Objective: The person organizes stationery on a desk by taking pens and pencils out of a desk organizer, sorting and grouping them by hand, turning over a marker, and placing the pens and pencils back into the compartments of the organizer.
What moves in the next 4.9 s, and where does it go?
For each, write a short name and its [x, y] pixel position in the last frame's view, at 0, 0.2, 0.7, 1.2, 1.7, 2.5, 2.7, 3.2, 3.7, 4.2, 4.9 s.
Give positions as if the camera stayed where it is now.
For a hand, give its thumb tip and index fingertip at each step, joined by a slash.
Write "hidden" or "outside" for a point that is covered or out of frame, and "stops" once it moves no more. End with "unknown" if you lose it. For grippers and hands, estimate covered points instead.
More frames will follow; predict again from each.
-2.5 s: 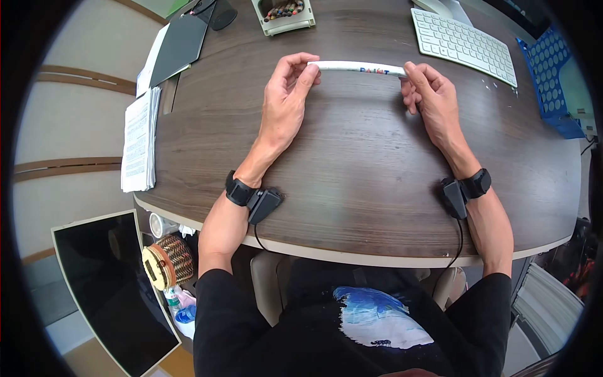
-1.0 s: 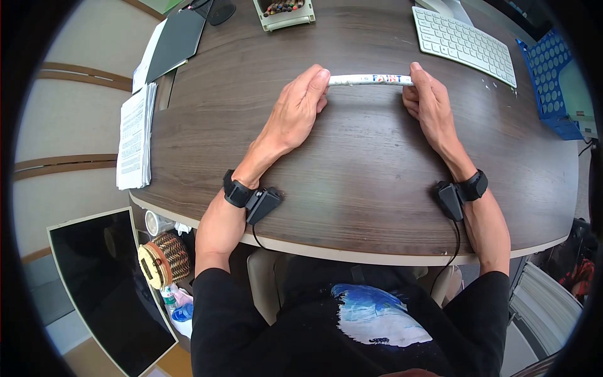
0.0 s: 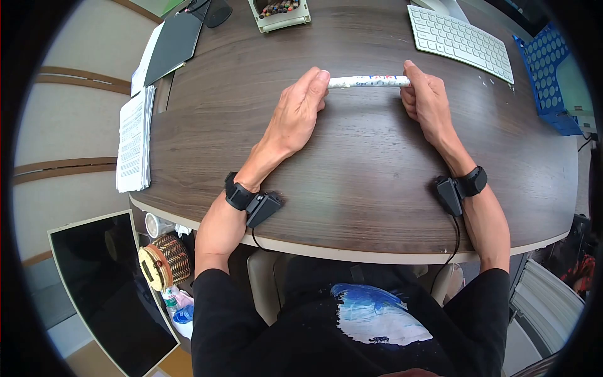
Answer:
left hand: [325, 73]/[321, 99] [328, 76]/[323, 102] [326, 69]/[314, 103] [329, 76]/[327, 99] [321, 68]/[310, 99] [315, 63]/[305, 98] [318, 65]/[306, 100] [317, 66]/[311, 100] [316, 67]/[315, 101] [315, 65]/[314, 99] [314, 64]/[314, 96]
right hand: [406, 63]/[418, 96] [409, 65]/[418, 97] [411, 66]/[414, 97] [411, 62]/[416, 95] [406, 64]/[405, 96] [407, 64]/[411, 99] stops

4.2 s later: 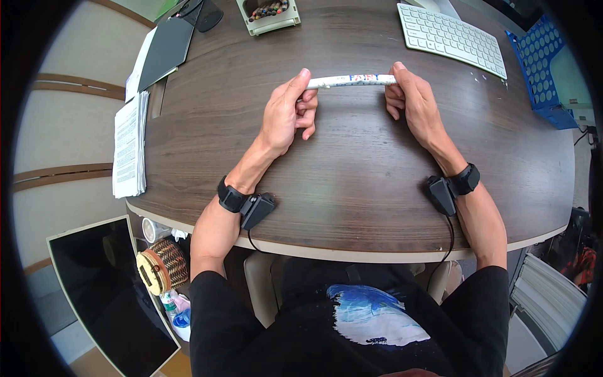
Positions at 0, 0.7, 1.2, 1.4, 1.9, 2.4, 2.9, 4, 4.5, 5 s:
left hand: [304, 67]/[304, 101] [303, 66]/[304, 97] [311, 70]/[306, 100] [309, 69]/[295, 102] [308, 69]/[303, 98] [306, 71]/[306, 93] [311, 71]/[312, 99] [314, 73]/[313, 100] [316, 74]/[316, 101] [317, 76]/[318, 102]
right hand: [398, 64]/[399, 97] [396, 63]/[400, 99] [394, 64]/[398, 100] [395, 65]/[397, 101] [392, 64]/[395, 98] [382, 68]/[392, 103] [382, 70]/[388, 102] [377, 77]/[376, 99] stops

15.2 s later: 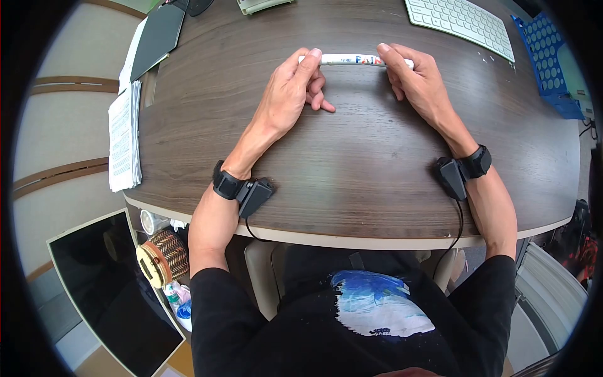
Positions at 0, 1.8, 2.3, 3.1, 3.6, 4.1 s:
white paint marker: [356, 59] [357, 59] [355, 58] [340, 47] outside [164, 10]
left hand: [315, 50]/[319, 76] [315, 50]/[319, 78] [320, 51]/[321, 76] [290, 34]/[300, 65] [169, 31]/[189, 40] [143, 24]/[155, 32]
right hand: [379, 48]/[380, 77] [379, 48]/[382, 78] [379, 48]/[383, 78] [380, 46]/[372, 54] stops

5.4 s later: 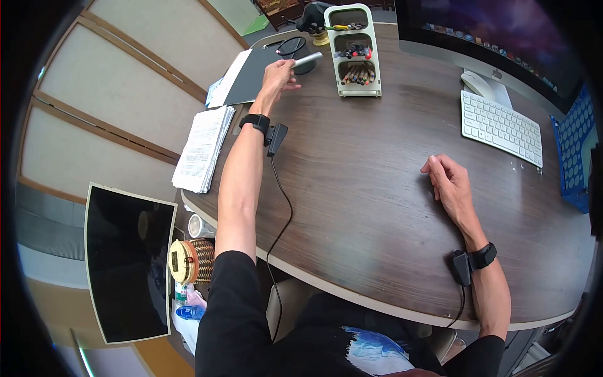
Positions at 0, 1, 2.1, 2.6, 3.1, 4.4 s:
white paint marker: [300, 62] [310, 75] [312, 85] [311, 79] [279, 50] [275, 53]
left hand: [293, 61]/[295, 65] [309, 76]/[303, 75] [318, 88]/[312, 82] [314, 82]/[309, 75] [281, 51]/[277, 46] [313, 107]/[318, 111]
right hand: [431, 158]/[424, 174] [428, 161]/[425, 178] [428, 162]/[425, 179] [427, 162]/[425, 178] [427, 163]/[425, 178] [409, 125]/[416, 117]

